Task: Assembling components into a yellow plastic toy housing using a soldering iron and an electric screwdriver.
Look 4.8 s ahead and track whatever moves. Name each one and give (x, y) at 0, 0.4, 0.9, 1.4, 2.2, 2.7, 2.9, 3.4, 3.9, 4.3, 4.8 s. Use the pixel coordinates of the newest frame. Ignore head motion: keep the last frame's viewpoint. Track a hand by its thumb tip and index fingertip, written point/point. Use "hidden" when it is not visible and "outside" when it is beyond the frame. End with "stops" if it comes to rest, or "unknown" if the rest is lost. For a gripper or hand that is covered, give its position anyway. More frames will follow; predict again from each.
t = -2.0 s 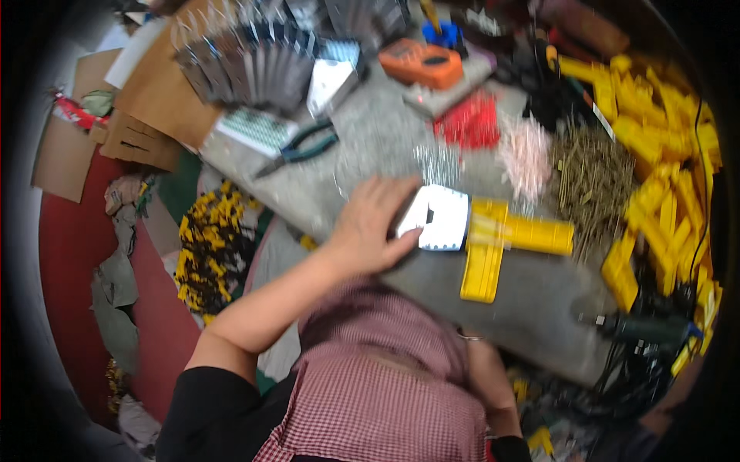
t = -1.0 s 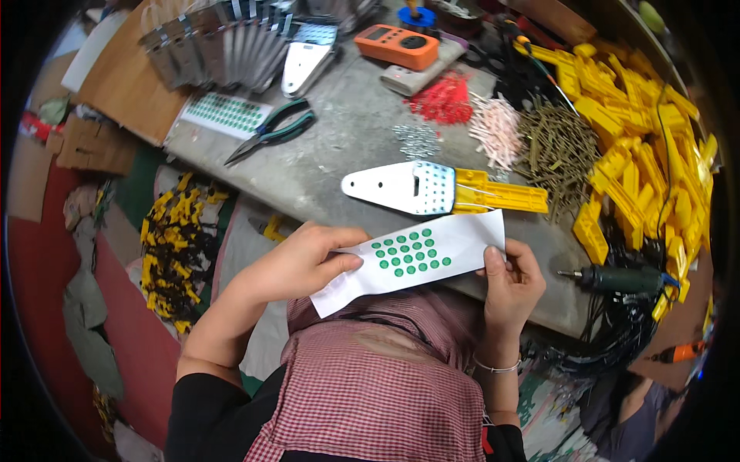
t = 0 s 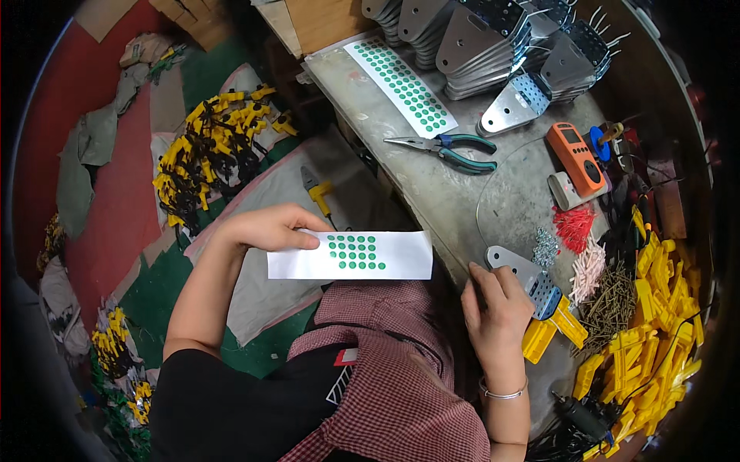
white sheet with a small patch of green stickers: (350, 255) (388, 234) (392, 240) (395, 238) (462, 256) hidden hidden hidden hidden hidden hidden
yellow housing with perforated metal plate: (550, 305) (550, 305) (550, 305) (550, 305) (548, 306) (552, 315) (557, 326) stops
left hand: (315, 247)/(334, 238) (377, 232)/(388, 223) (397, 250)/(402, 244) (398, 250)/(400, 240) (490, 317)/(546, 274) (483, 297)/(535, 274) (469, 278)/(519, 257) (470, 273)/(522, 249) (501, 270)/(542, 247) (505, 258)/(546, 245) (499, 252)/(544, 249)
right hand: (469, 286)/(475, 267) (471, 291)/(473, 274) (426, 263)/(433, 251) (420, 250)/(428, 247) (535, 346)/(540, 346) (543, 385)/(555, 375) (565, 430)/(575, 429) unknown

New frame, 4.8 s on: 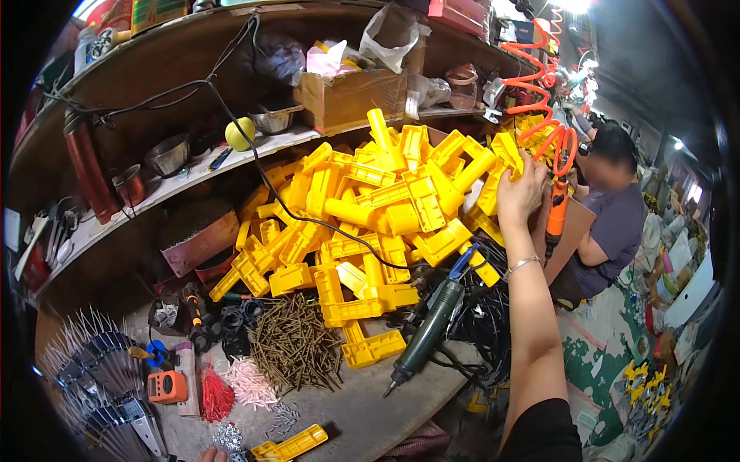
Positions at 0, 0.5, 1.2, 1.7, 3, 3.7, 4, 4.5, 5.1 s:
yellow T-shaped plastic housing half: (497, 164) (485, 135) (437, 139) (449, 166) hidden hidden hidden hidden hidden
yellow T-shaped plastic housing half: hidden hidden hidden (486, 223) (475, 211) (519, 259) hidden hidden hidden
black power cord: hidden hidden hidden hidden (496, 242) (392, 353) (390, 387) (368, 393) (351, 393)
left hand: outside/(221, 452) outside/(220, 459) outside outside outside outside/(239, 441) outside outside (270, 444)/(264, 437)
right hand: (509, 170)/(521, 151) (495, 141)/(514, 145) (460, 113)/(460, 123) (492, 158)/(486, 148) (495, 238)/(499, 235) (384, 366)/(370, 329) (375, 396)/(338, 358) outside/(332, 452) (329, 447)/(331, 446)

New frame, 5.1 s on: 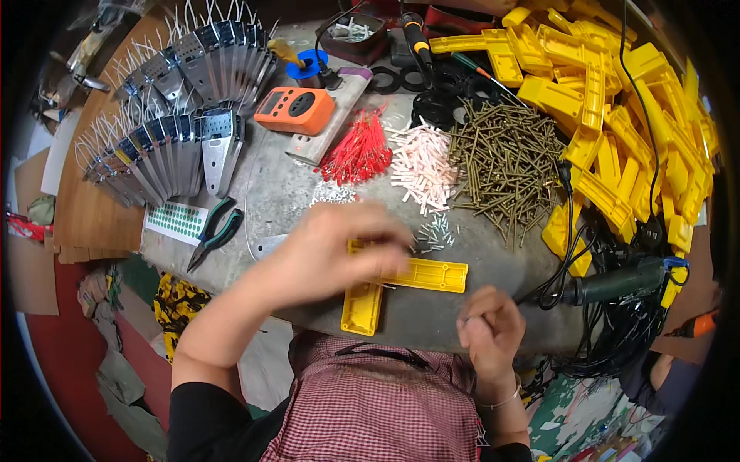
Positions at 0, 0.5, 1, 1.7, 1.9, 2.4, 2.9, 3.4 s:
small white insulating sleeve: hidden hidden (394, 236) (404, 272) (407, 292) (471, 253) (463, 276) (460, 289)
left hand: (400, 266)/(399, 250) (407, 214)/(408, 205) (401, 250)/(396, 235) (407, 282)/(407, 273) (416, 300)/(421, 291) (412, 194)/(413, 187) (404, 253)/(404, 241) (399, 262)/(399, 248)
right hand: (464, 319)/(466, 318) (451, 274)/(453, 273) (438, 277)/(439, 276) (432, 285)/(436, 287) (420, 297)/(436, 264) (445, 258)/(448, 250) (438, 285)/(447, 292) (435, 297)/(440, 300)

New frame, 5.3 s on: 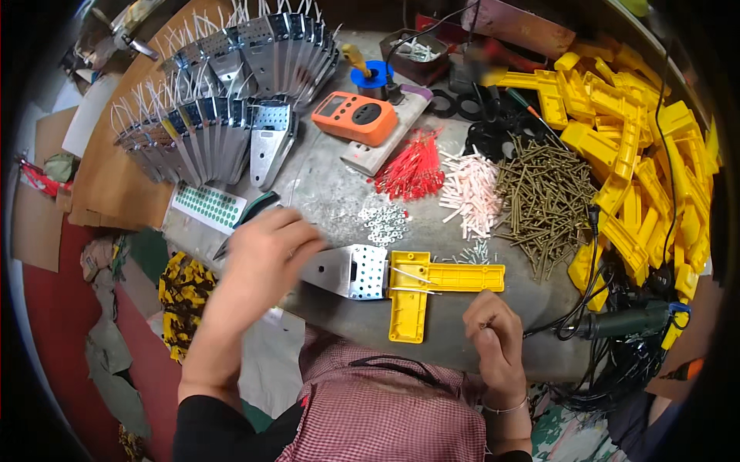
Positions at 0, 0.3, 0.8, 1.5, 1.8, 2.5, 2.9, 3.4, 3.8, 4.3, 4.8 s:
black power cord: (571, 316) (573, 314) (573, 318) (555, 307) (558, 309) (556, 307) (550, 311) stops
short red lead wire: hidden hidden hidden hidden hidden (406, 296) (393, 303) (393, 306) (391, 312) (388, 318) (384, 324)
left hand: (319, 254)/(318, 242) (406, 209)/(394, 201) (391, 235)/(384, 231) (416, 308)/(422, 294) (398, 284)/(400, 275) (412, 299)/(414, 291) (407, 298)/(409, 288) (407, 298)/(409, 288) (405, 303)/(414, 297) (397, 310)/(407, 304) (399, 311)/(407, 305)
right hand: (472, 326)/(460, 324) (480, 308)/(469, 313) (460, 303)/(453, 290) (435, 308)/(436, 309) (427, 300)/(431, 288) (435, 301)/(435, 294) (447, 295)/(453, 298) (429, 302)/(428, 292) (428, 299)/(429, 295) (421, 312)/(421, 315) (416, 326)/(416, 316)

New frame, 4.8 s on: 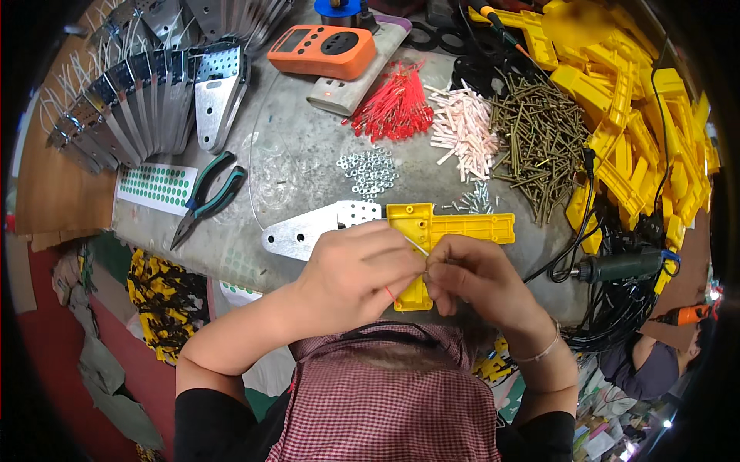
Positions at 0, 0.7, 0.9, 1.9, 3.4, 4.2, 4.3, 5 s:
short red lead wire: (390, 293) (382, 260) stops
left hand: (403, 275)/(414, 268) (394, 248)/(400, 232) (400, 236)/(406, 220) (413, 245)/(420, 232) (414, 255)/(417, 245) (408, 260)/(418, 255) (408, 261)/(413, 248) (402, 261)/(416, 247)
right hand: (427, 290)/(423, 278) (465, 261)/(471, 236) (434, 247)/(441, 236) (440, 239)/(446, 235) (431, 256)/(433, 246) (429, 273)/(426, 266) (429, 266)/(432, 258) (437, 259)/(435, 248)

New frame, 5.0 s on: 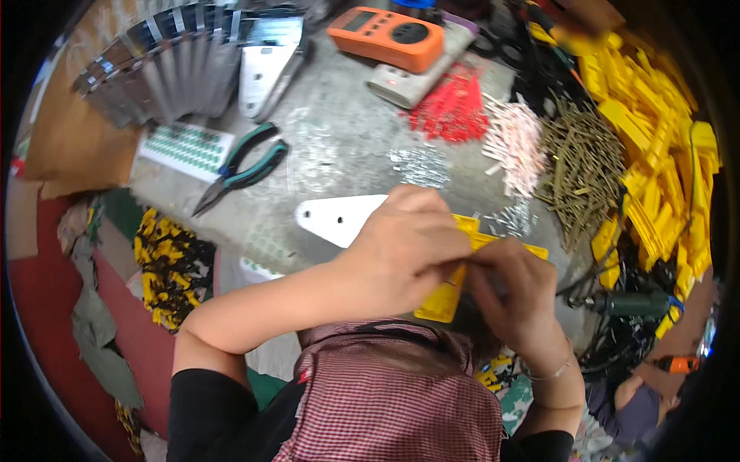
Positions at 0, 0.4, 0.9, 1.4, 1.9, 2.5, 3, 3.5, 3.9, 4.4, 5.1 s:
thin solder wire: (295, 152) (293, 150) (299, 132) (320, 136) (348, 142) (349, 137) (338, 142) (350, 150) (354, 151) (359, 146) (370, 157)
black and orange soldering iron: (557, 33) (557, 33) (557, 33) (563, 42) (621, 275) (596, 264) (602, 270) (598, 296) (591, 288) stops
left hand: (441, 266)/(460, 255) (283, 220)/(296, 196) (285, 262)/(286, 256) (377, 232)/(403, 215) (415, 259)/(443, 254) (424, 256)/(448, 252) (415, 254)/(434, 247) (418, 277)/(432, 272) (426, 275)/(443, 272) (431, 275)/(449, 271) (430, 282)/(449, 279)
right hand: (475, 269)/(476, 258) (496, 253)/(495, 249) (521, 249)/(519, 250) (535, 45)/(545, 15) (670, 247)/(652, 236) (632, 230)/(621, 226) (639, 238)/(629, 233) (643, 265)/(630, 255) (633, 255)/(620, 250) (629, 259)/(621, 250) (624, 262)/(616, 253)

